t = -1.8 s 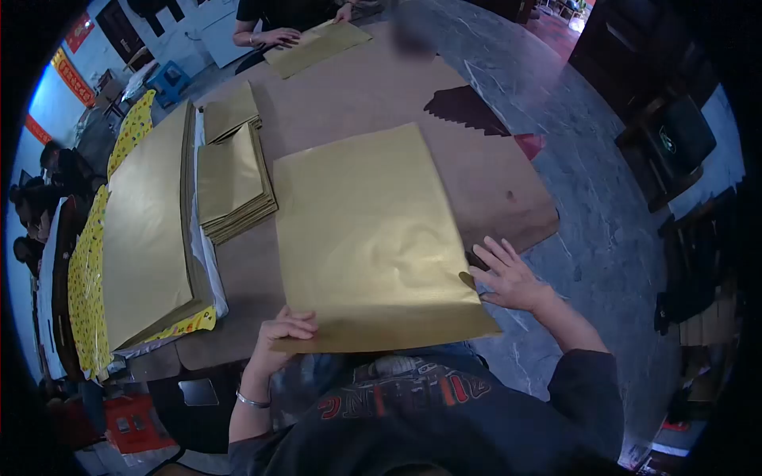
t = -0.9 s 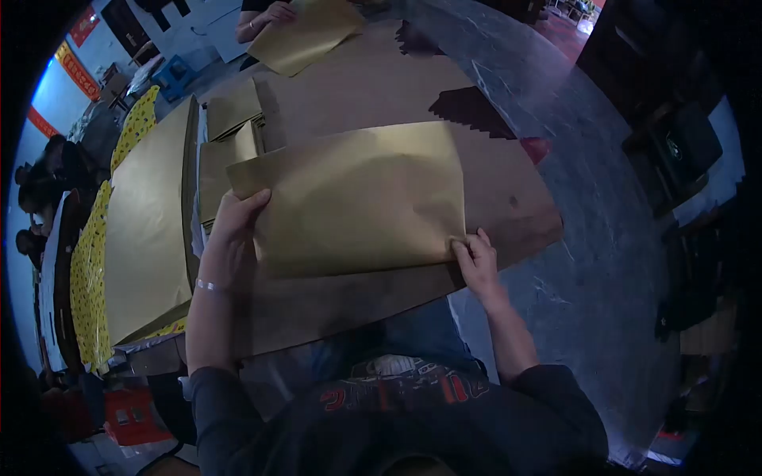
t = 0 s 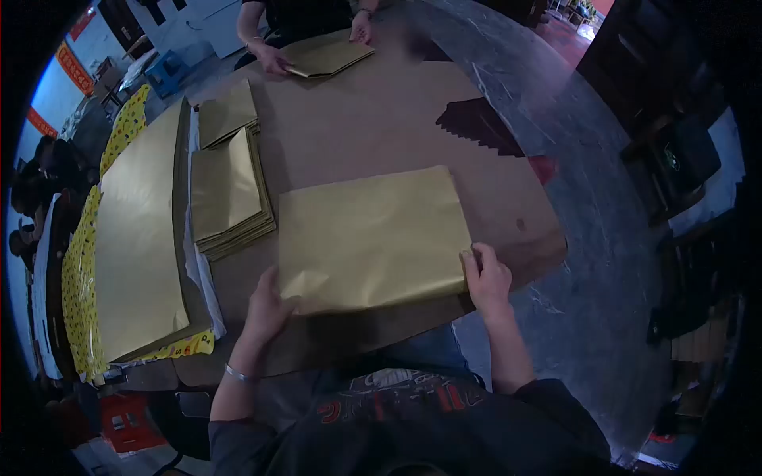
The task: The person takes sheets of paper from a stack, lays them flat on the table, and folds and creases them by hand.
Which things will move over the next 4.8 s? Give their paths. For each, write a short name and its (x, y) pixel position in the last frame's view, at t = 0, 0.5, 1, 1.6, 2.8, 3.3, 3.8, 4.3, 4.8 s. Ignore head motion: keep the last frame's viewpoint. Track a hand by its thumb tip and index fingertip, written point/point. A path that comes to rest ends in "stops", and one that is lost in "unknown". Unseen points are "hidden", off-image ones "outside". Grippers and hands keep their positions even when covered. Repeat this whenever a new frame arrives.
left hand: (293, 299)/(276, 269) (288, 296)/(282, 275) (285, 297)/(281, 280) (292, 314)/(287, 295) (292, 313)/(288, 296) (290, 316)/(288, 298) (293, 278)/(283, 258) (294, 267)/(287, 248) (293, 268)/(286, 250)
right hand: (469, 255)/(475, 244) (470, 273)/(470, 270) (461, 274)/(461, 268) (467, 279)/(464, 273) (462, 284)/(466, 264) (417, 225)/(428, 196) (420, 228)/(429, 200) (447, 191)/(453, 184) (448, 192)/(452, 192)

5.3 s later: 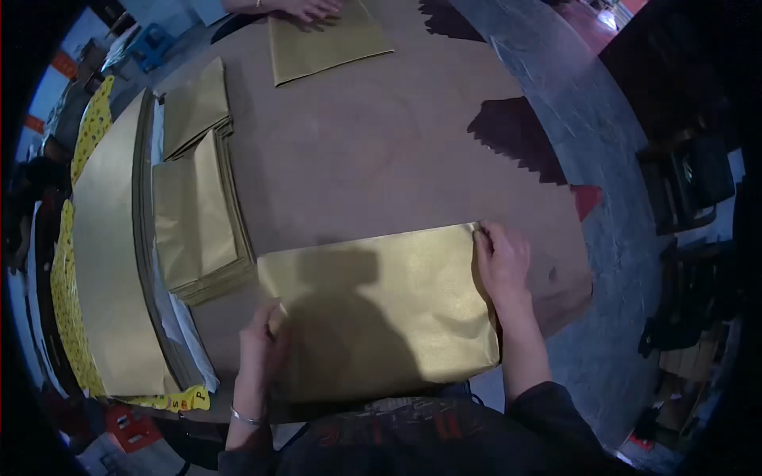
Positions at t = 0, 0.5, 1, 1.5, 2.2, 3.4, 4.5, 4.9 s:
gold paper sheet: (383, 317) (373, 319) (371, 318) (375, 322) (380, 325) (390, 271) stops
left hand: (282, 324)/(275, 301) (282, 324)/(276, 302) (283, 326)/(275, 300) (294, 330)/(293, 317) (327, 359)/(304, 321) (358, 337)/(353, 307) (426, 288)/(427, 254) (339, 231)/(323, 195)
right hand: (479, 236)/(483, 229) (479, 234)/(480, 228) (482, 235)/(483, 230) (482, 228)/(479, 213) (478, 227)/(474, 219) (476, 176)/(475, 166) (446, 211)/(461, 175) (447, 210)/(461, 174)

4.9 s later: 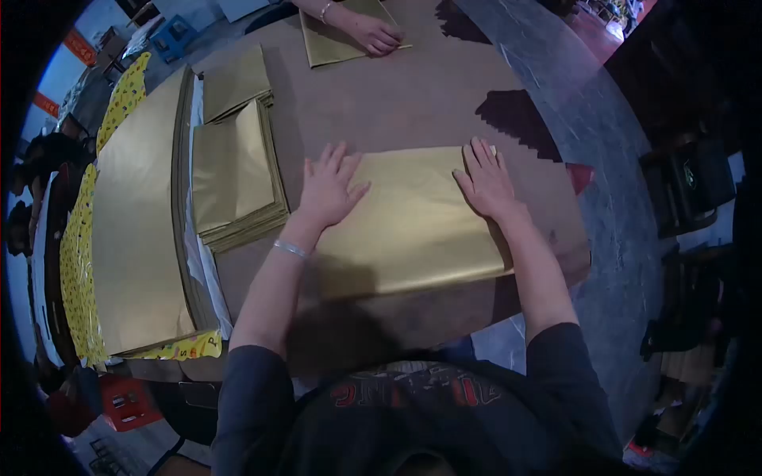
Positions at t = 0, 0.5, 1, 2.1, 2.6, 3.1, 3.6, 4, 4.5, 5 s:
gold paper sheet: (411, 221) (409, 225) (426, 220) (426, 223) (426, 221) (430, 220) (429, 226) stops
left hand: (366, 184)/(354, 155) (399, 290)/(412, 260) (364, 286)/(367, 252) (363, 287)/(368, 251) (393, 266)/(390, 229) (391, 265)/(390, 228) (492, 240)/(498, 220) (491, 237)/(497, 213) (491, 237)/(496, 213) (456, 196)/(456, 180)
right hand: (458, 172)/(470, 145) (457, 172)/(469, 144) (348, 246)/(360, 211) (536, 251)/(560, 234) (403, 221)/(410, 187) (506, 177)/(517, 158) (530, 238)/(529, 253) (533, 226)/(520, 235) (541, 241)/(528, 245) (476, 180)/(473, 161)

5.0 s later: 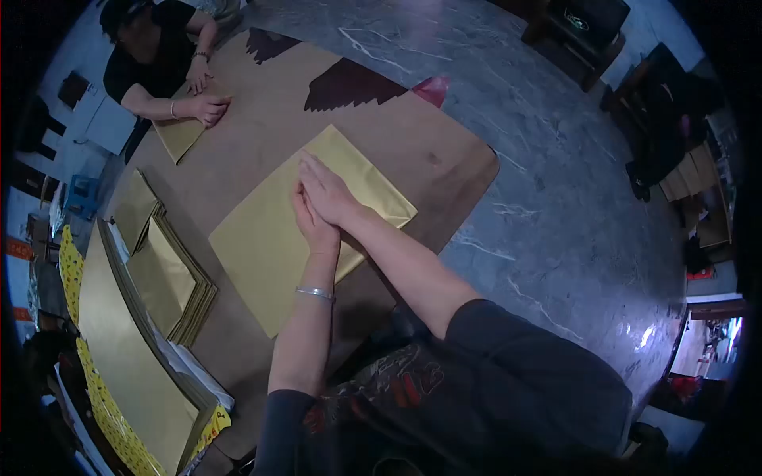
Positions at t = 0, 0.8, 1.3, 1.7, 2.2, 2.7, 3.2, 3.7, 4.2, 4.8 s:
gold paper sheet: (310, 228) (299, 233) (293, 238) (290, 239) (192, 222) (196, 217) (327, 295) (328, 289) (288, 258) (291, 255)
left hand: (310, 189)/(307, 176) (359, 214)/(348, 189) (285, 331)/(278, 311) (266, 337)/(264, 327) (207, 299)/(188, 251) (158, 276)/(147, 253) (316, 366)/(318, 357) (309, 360)/(303, 347) (258, 303)/(239, 291) (258, 298)/(237, 282)
right hand: (299, 169)/(301, 153) (337, 191)/(339, 167) (334, 201)/(334, 175) (312, 298)/(292, 267) (252, 165)/(266, 162) (281, 140)/(250, 129) (398, 270)/(377, 264) (395, 261)/(383, 253) (357, 228)/(353, 214) (353, 228)/(352, 222)

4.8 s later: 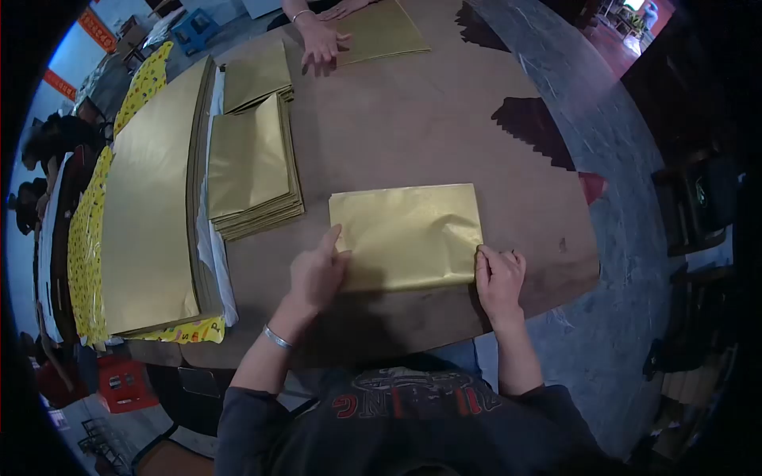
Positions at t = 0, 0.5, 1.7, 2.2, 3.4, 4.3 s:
left hand: (347, 254)/(337, 224) (344, 243)/(337, 218) (345, 198)/(341, 196) (349, 194)/(343, 192) (344, 199)/(337, 189) (434, 245)/(439, 223)
right hand: (480, 258)/(481, 251) (480, 257)/(481, 251) (480, 261)/(480, 254) (479, 260)/(481, 253) (415, 228)/(432, 192) (427, 228)/(433, 190)

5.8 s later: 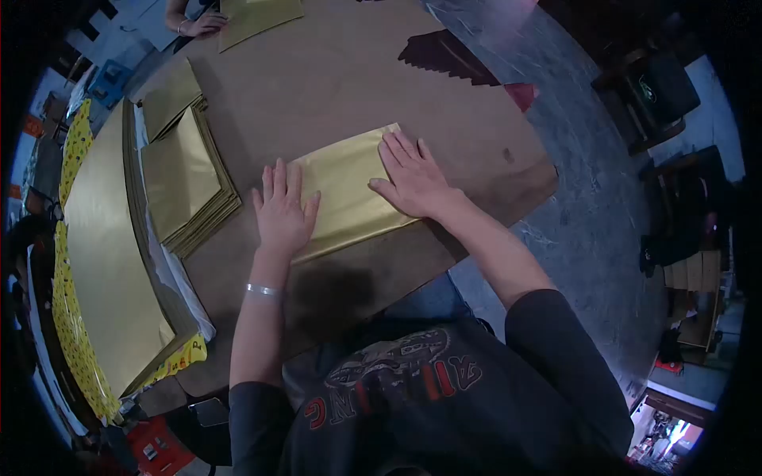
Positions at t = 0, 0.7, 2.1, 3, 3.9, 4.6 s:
left hand: (315, 194)/(294, 165) (314, 196)/(290, 165) (409, 250)/(426, 198) (349, 289)/(354, 236) (300, 226)/(297, 201) (369, 236)/(367, 217)
right hand: (373, 182)/(386, 142) (312, 201)/(300, 169) (328, 176)/(312, 154) (330, 178)/(311, 153) (311, 246)/(306, 202) (405, 158)/(422, 147)

